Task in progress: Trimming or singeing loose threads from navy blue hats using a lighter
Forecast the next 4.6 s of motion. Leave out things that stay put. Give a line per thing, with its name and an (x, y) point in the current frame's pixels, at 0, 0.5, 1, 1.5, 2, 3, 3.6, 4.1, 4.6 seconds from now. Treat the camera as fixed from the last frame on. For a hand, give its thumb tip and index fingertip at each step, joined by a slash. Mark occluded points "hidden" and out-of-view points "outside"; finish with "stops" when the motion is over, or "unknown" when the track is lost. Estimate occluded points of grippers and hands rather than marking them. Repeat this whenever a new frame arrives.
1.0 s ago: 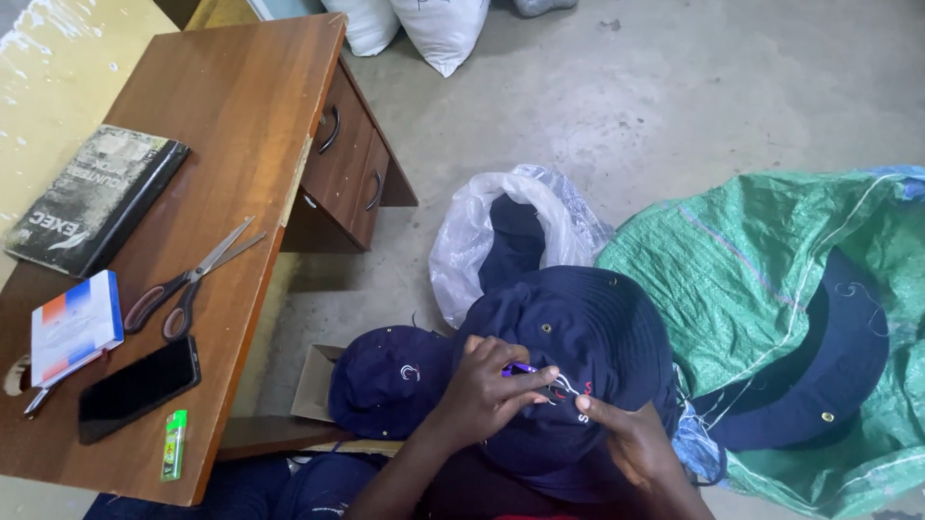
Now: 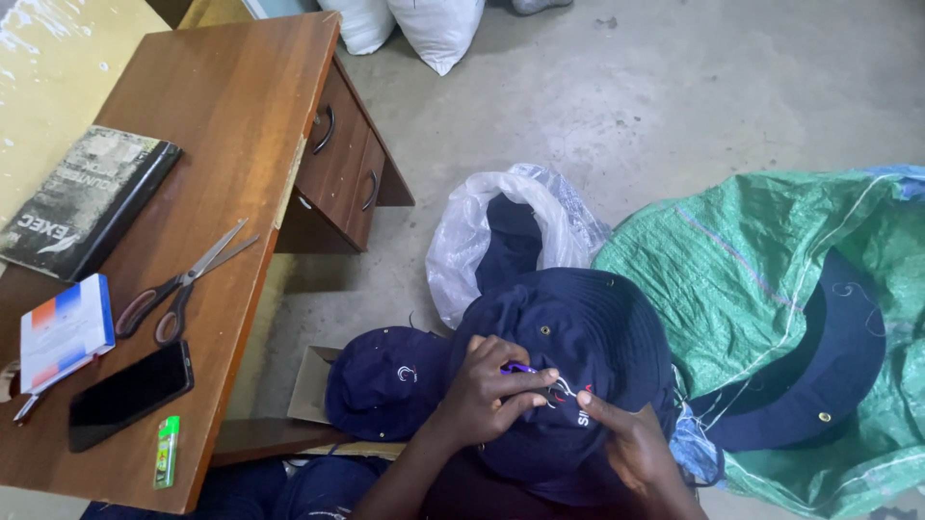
purple thread snips: (529, 373) (532, 375) (537, 374) (520, 362) (534, 370) (506, 371) (520, 417) (524, 407) (527, 404)
left hand: (541, 400)/(554, 378) (545, 396)/(557, 379) (542, 390)/(559, 384) (538, 389)/(545, 360) (547, 399)/(559, 374) (535, 393)/(537, 358) (535, 431)/(546, 390) (543, 427)/(548, 392) (547, 425)/(552, 390)

